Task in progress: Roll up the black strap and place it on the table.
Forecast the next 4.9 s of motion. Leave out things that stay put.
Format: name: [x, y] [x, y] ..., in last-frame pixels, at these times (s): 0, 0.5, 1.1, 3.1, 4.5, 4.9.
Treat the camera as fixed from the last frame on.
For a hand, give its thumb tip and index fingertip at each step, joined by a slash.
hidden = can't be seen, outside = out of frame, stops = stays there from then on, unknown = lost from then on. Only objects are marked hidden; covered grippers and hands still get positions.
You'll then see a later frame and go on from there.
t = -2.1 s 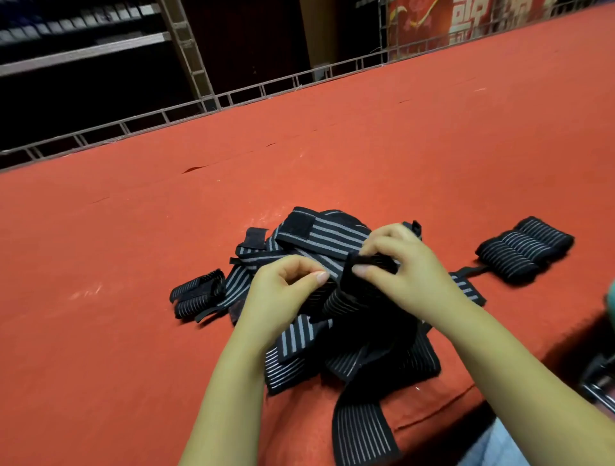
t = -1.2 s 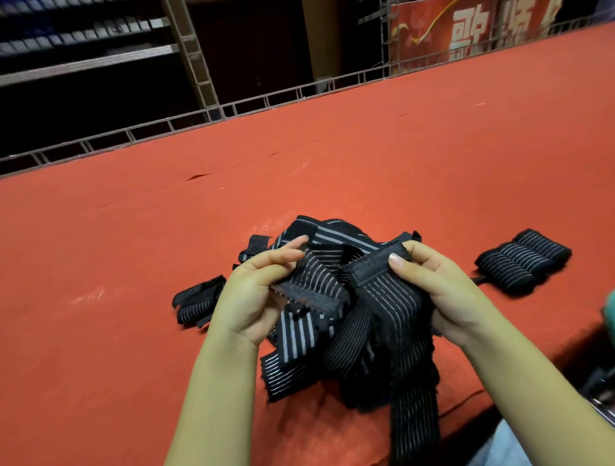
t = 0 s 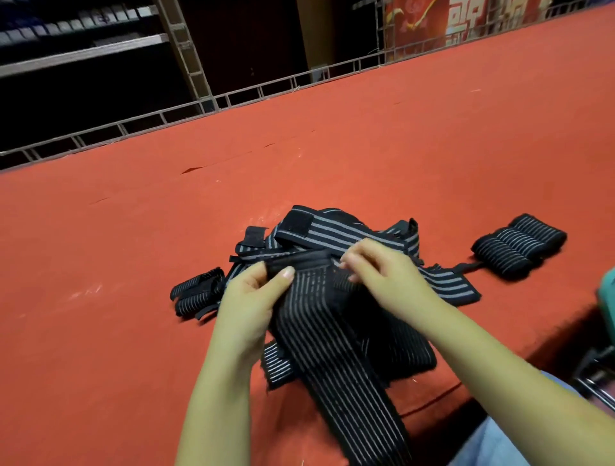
black strap with thin white stripes: [327, 341] [300, 368] [295, 341] [286, 323] [292, 285] [309, 272]
left hand: [291, 272]/[302, 265] [253, 292]/[262, 292] [242, 279]/[249, 252] [251, 237]/[248, 239] [292, 235]/[287, 244] [271, 221]/[279, 253]
right hand: [347, 255]/[342, 267] [337, 357]/[306, 324] [336, 222]/[344, 225] [324, 306]/[314, 288] [307, 236]/[312, 225] [333, 229]/[347, 227]

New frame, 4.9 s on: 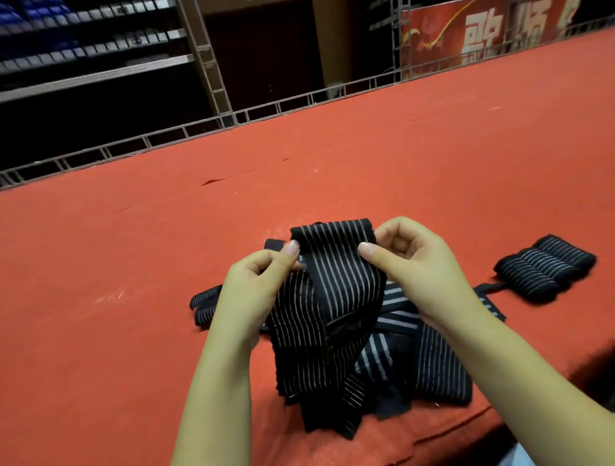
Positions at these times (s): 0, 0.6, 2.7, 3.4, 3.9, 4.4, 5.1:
black strap with thin white stripes: [334, 288] [337, 296] [359, 311] [353, 316] [355, 320] [355, 327] [350, 330]
left hand: [299, 238]/[305, 269] [292, 248]/[305, 270] [326, 322]/[339, 292] [331, 265]/[336, 264] [337, 263]/[341, 260] [328, 272]/[341, 269] [313, 249]/[340, 267]
right hand: [358, 247]/[372, 246] [362, 273]/[370, 268] [362, 251]/[361, 246] [360, 259]/[366, 254] [357, 268]/[378, 254] [347, 279]/[359, 266] [343, 289]/[354, 280]

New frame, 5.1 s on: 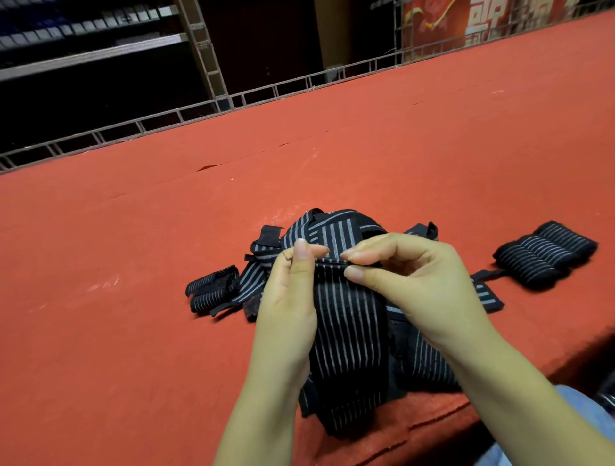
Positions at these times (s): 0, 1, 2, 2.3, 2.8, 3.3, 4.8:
black strap with thin white stripes: [348, 317] [350, 311] [350, 309] [355, 300] [356, 306] [356, 291] [350, 298]
left hand: [309, 233]/[338, 252] [331, 266]/[325, 235] [327, 245]/[338, 282] [321, 257]/[342, 263] [335, 268]/[342, 236] [342, 256]/[350, 245] [320, 249]/[330, 245]
right hand: [341, 276]/[352, 266] [345, 268]/[338, 254] [353, 266]/[335, 252] [348, 259]/[342, 253] [358, 268]/[351, 249] [357, 277]/[346, 241] [353, 276]/[344, 259]

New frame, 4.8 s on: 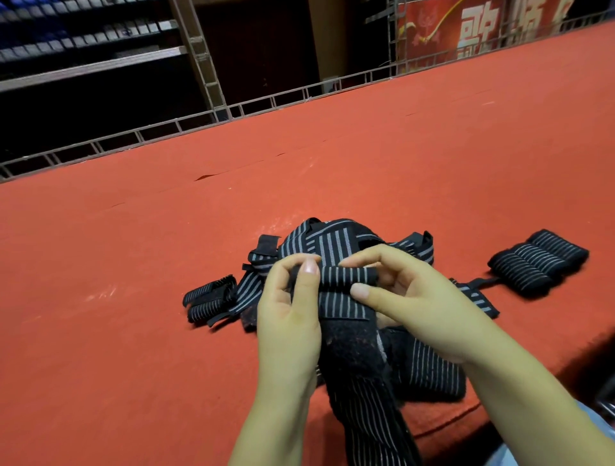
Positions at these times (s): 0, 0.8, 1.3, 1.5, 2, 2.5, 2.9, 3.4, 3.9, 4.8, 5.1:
black strap with thin white stripes: [346, 307] [362, 295] [353, 311] [354, 310] [358, 312] [369, 296] [363, 301] [353, 302] [356, 309] [356, 308] [353, 299]
left hand: [316, 259]/[326, 255] [339, 283]/[318, 238] [324, 270]/[339, 249] [326, 266]/[342, 257] [340, 276]/[334, 225] [351, 302]/[336, 242] [354, 311]/[335, 249] [349, 281]/[339, 252] [336, 291]/[343, 249] [339, 264]/[344, 250] [341, 278]/[332, 235]
right hand: [349, 286]/[339, 270] [371, 254]/[363, 239] [365, 292]/[347, 265] [365, 283]/[348, 257] [368, 277]/[349, 261] [384, 263]/[374, 236] [368, 282]/[363, 259] [362, 289]/[346, 252] [362, 286]/[348, 274] [355, 309]/[345, 278] [370, 280]/[349, 264]

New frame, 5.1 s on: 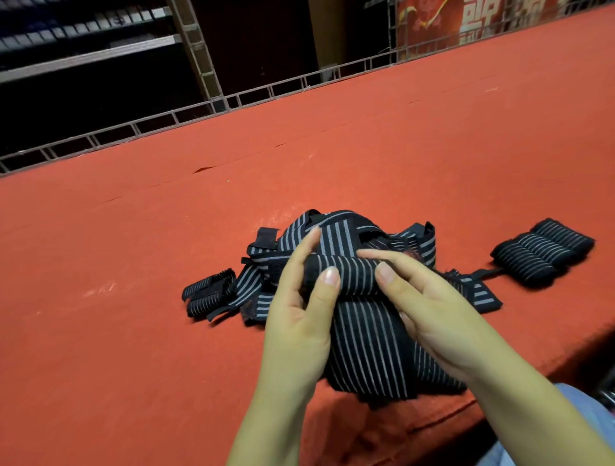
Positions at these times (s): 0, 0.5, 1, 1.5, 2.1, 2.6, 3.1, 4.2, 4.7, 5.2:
black strap with thin white stripes: [354, 293] [360, 280] [355, 286] [356, 289] [353, 283] [355, 297] [455, 255] [583, 224] [599, 223] [599, 223]
black strap with thin white stripes: [434, 371] [434, 371] [434, 371] [434, 371] [434, 371] [434, 371] [434, 371] [434, 371] [478, 312] [499, 284]
left hand: [341, 272]/[332, 227] [355, 285]/[330, 238] [353, 285]/[331, 236] [338, 279]/[341, 256] [320, 249]/[340, 249] [329, 298]/[342, 247] [404, 273]/[398, 252] [473, 243]/[473, 232] [380, 289]/[385, 278] [417, 279]/[406, 250]
right hand: [372, 274]/[350, 257] [369, 276]/[372, 245] [367, 297]/[368, 261] [397, 254]/[354, 252] [362, 299]/[350, 267] [368, 275]/[346, 278] [459, 265]/[459, 246] [572, 208]/[591, 198] [440, 301]/[438, 283] [427, 267]/[427, 268]

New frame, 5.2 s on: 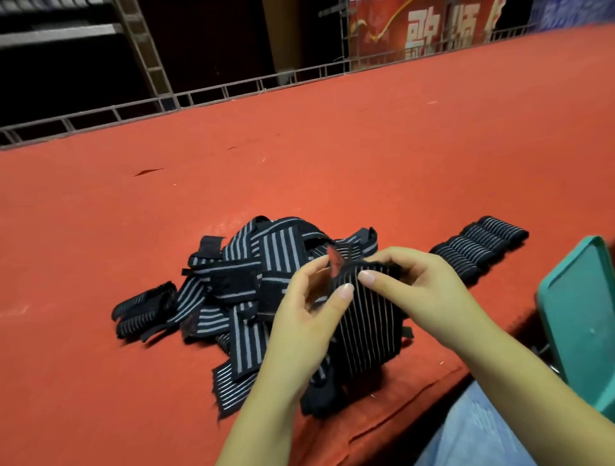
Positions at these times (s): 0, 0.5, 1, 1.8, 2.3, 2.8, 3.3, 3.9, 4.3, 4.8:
black strap with thin white stripes: [367, 317] [327, 334] [316, 343] [271, 268] [253, 225] [292, 277] [283, 282] [298, 294] [290, 341] [288, 334]
left hand: [350, 288]/[340, 259] [296, 294]/[295, 286] [288, 314]/[284, 301] [221, 233]/[221, 236] [177, 216]/[167, 195] [272, 244]/[285, 235] [278, 274]/[274, 260] [285, 316]/[272, 268] [299, 282]/[288, 280] [290, 292]/[295, 285]
right hand: [358, 276]/[357, 277] [322, 270]/[313, 255] [302, 296]/[286, 286] [316, 329]/[312, 310] [328, 263]/[323, 259] [318, 247]/[315, 237] [284, 291]/[302, 271] [370, 237]/[368, 243] [307, 270]/[307, 269] [354, 283]/[362, 276]

